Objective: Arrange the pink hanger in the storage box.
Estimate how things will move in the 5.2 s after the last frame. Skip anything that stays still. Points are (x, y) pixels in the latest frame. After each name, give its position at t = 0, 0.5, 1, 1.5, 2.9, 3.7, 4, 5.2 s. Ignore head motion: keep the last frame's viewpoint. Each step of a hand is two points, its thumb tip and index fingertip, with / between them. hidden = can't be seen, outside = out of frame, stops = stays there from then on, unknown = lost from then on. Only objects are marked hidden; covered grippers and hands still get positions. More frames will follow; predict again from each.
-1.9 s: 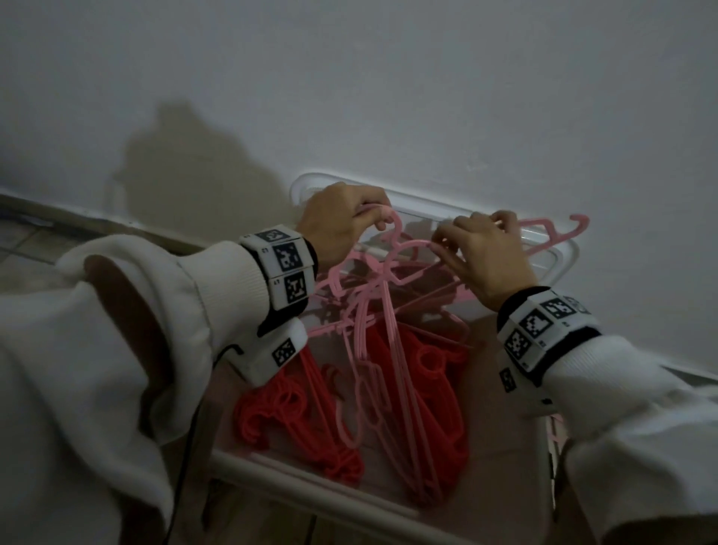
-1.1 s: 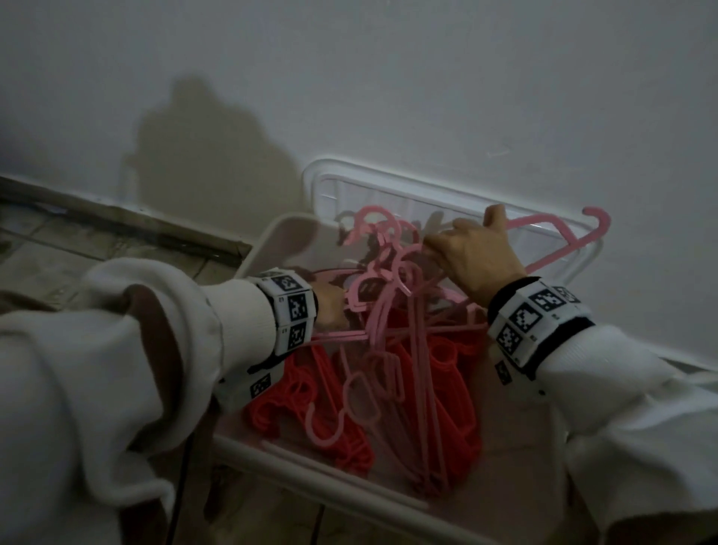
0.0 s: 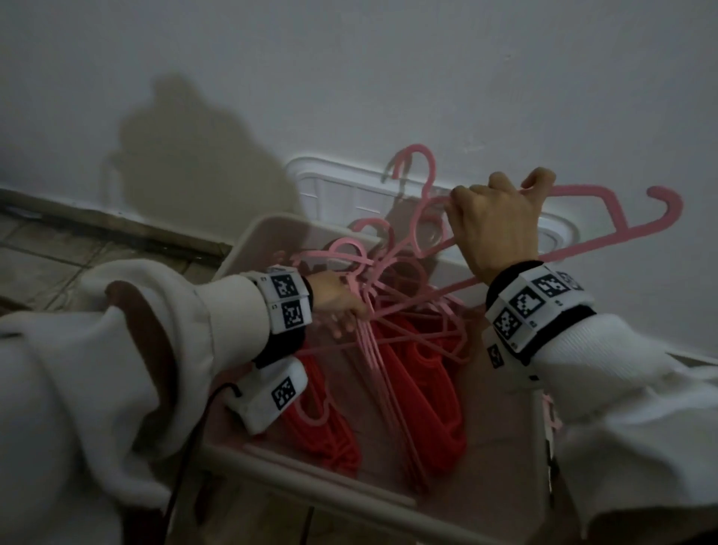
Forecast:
pink plastic hanger: (460, 249) (452, 288) (456, 263) (363, 286) (317, 319) (327, 293) (331, 278) (289, 325)
pink plastic hanger: hidden hidden hidden hidden (397, 251) (450, 259) (417, 285) hidden
left hand: (365, 313)/(359, 323) (299, 312)/(284, 308) (303, 292)/(294, 296) (354, 249)/(364, 265) (326, 278)/(331, 290) (320, 255)/(331, 270) (316, 237)/(335, 257) (297, 277)/(276, 305)
right hand: (463, 201)/(469, 226) (431, 235)/(445, 249) (450, 210)/(460, 222) (380, 249)/(382, 258) (418, 222)/(414, 218) (471, 234)/(457, 235) (420, 237)/(406, 230) (373, 306)/(374, 302)

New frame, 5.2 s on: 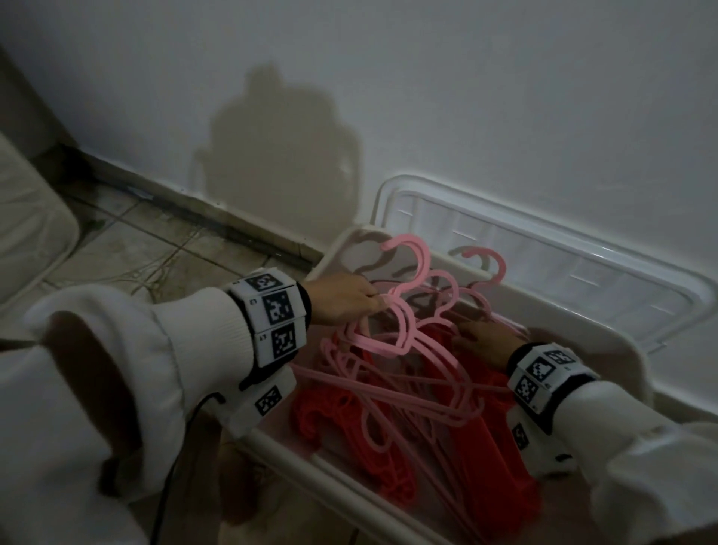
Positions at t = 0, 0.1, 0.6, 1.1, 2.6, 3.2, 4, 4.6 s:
pink plastic hanger: (376, 346) (378, 347) (387, 347) (380, 316) (395, 325) (370, 310) (380, 326) (353, 300)
pink plastic hanger: (435, 351) (434, 344) (513, 267) (601, 326) hidden hidden hidden hidden
pink plastic hanger: (462, 318) (462, 318) (462, 318) (462, 318) hidden (462, 316) (479, 273) (555, 285)
left hand: (389, 297)/(366, 324) (391, 300)/(369, 327) (401, 298)/(386, 325) (384, 265)/(378, 295) (400, 286)/(396, 290) (383, 275)/(369, 284) (392, 272)/(392, 281) (351, 254)/(349, 278)
right hand: (453, 336)/(451, 330) (454, 317)/(451, 319) (561, 252)/(552, 271) (639, 296)/(640, 331) (441, 292)/(443, 290) (475, 317)/(495, 297) (516, 259)/(505, 252) (611, 264)/(595, 242)

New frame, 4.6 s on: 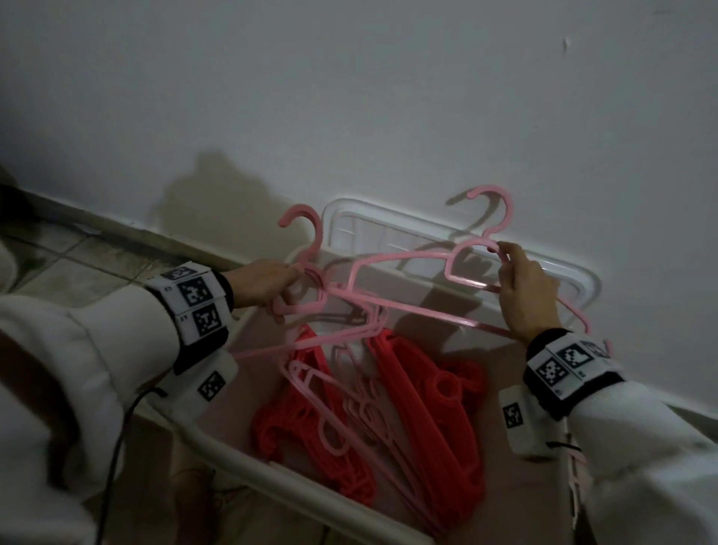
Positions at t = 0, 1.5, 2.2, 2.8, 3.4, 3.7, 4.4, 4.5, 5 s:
pink plastic hanger: (301, 309) (335, 306) (339, 299) (352, 299) (374, 308) (375, 309) (365, 272) (364, 275) (381, 311)
pink plastic hanger: hidden (375, 419) (377, 417) (422, 422) (435, 420) (429, 400) (456, 390) (469, 387) (460, 337)
left hand: (297, 268)/(296, 289) (333, 269)/(329, 278) (334, 260)/(334, 271) (351, 262)/(348, 273) (373, 270)/(370, 285) (374, 272)/(370, 286) (360, 234)/(363, 244) (360, 239)/(362, 249) (382, 278)/(381, 291)
right hand: (510, 261)/(498, 245) (372, 391)/(370, 371) (363, 398)/(359, 378) (408, 387)/(414, 396) (425, 368)/(421, 381) (431, 344)/(420, 351) (481, 326)/(459, 335) (501, 318)/(474, 326) (536, 295)/(496, 288)

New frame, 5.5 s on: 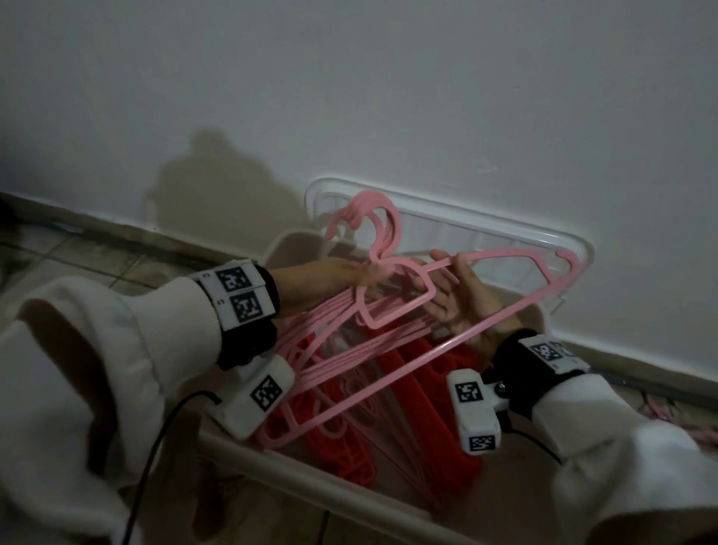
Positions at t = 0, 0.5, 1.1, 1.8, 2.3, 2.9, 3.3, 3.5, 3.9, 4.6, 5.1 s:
pink plastic hanger: (376, 300) (360, 296) (372, 307) (365, 312) (356, 313) (358, 314) (369, 315) (363, 312) (335, 308) (332, 285) (333, 283)
pink plastic hanger: (402, 310) (371, 307) (370, 331) (369, 330) (382, 337) (379, 316) hidden hidden hidden hidden hidden
left hand: (392, 276)/(399, 290) (365, 279)/(374, 278) (386, 292)/(379, 301) (384, 296)/(368, 311) (390, 327)/(361, 319) (374, 327)/(354, 322) (377, 301)/(383, 301) (375, 294)/(380, 293) (353, 286)/(356, 280) (347, 262)/(345, 267) (347, 261)/(344, 267)
right hand: (465, 261)/(428, 257) (459, 281)/(443, 273) (405, 310)/(406, 266) (407, 299)/(394, 288) (409, 288)/(389, 290) (407, 275)/(394, 274) (407, 293)/(402, 285) (405, 304)/(396, 278) (381, 347)/(380, 342) (329, 407)/(329, 396) (331, 405)/(336, 386)

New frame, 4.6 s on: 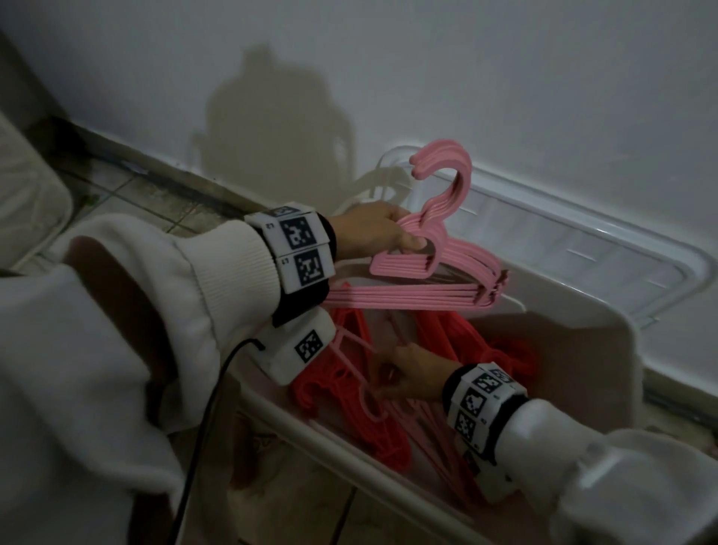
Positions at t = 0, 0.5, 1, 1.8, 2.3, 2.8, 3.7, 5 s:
pink plastic hanger: (404, 266) (406, 265) (411, 226) (412, 228) (419, 233) (425, 234) (475, 287) (506, 288)
pink plastic hanger: (421, 410) (411, 408) (444, 384) (494, 385) (512, 410) (544, 368) (604, 302) (611, 262)
pink plastic hanger: (404, 396) (404, 396) (404, 396) (405, 380) (417, 404) (423, 404) (425, 393) (447, 392)
left hand: (426, 244)/(419, 249) (427, 243)/(420, 249) (418, 204)/(419, 212) (420, 206)/(422, 213) (430, 211)/(428, 220) (434, 212)/(433, 222) (482, 267)/(503, 268) (538, 266)/(532, 263)
right hand: (377, 390)/(376, 378) (378, 388)/(384, 369) (435, 359)/(428, 357) (537, 332)/(564, 338) (515, 353)/(519, 357) (600, 285)/(587, 306) outside/(713, 255) (545, 412)/(540, 408)

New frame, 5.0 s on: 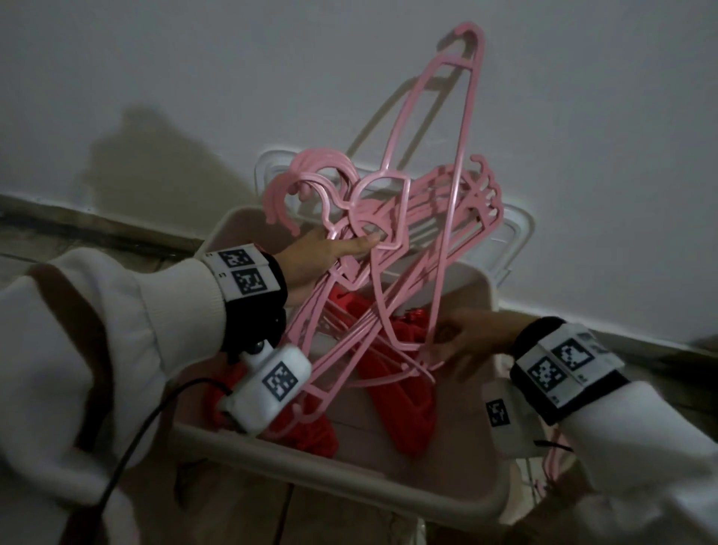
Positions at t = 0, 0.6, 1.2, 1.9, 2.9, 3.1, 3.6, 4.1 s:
pink plastic hanger: (368, 261) (365, 269) (362, 272) (360, 268) (368, 272) (359, 269) (352, 266) (329, 283)
pink plastic hanger: (402, 216) (392, 210) (383, 207) (374, 196) (390, 202) (386, 198) hidden hidden
pink plastic hanger: (342, 365) (345, 367) (341, 370) (343, 372) (354, 378) (375, 377) stops
left hand: (384, 236)/(388, 236) (379, 232)/(382, 240) (379, 230)/(366, 257) (371, 220)/(361, 251) (379, 228)/(376, 266) (368, 232)/(357, 262) (354, 254)/(343, 255) (351, 271)/(338, 264)
right hand: (425, 361)/(424, 360) (424, 343)/(425, 351) (429, 336)/(427, 339) (436, 346)/(420, 334) (434, 362)/(430, 361) (451, 372)/(459, 376) (424, 237)/(433, 209) (340, 277)/(356, 253)

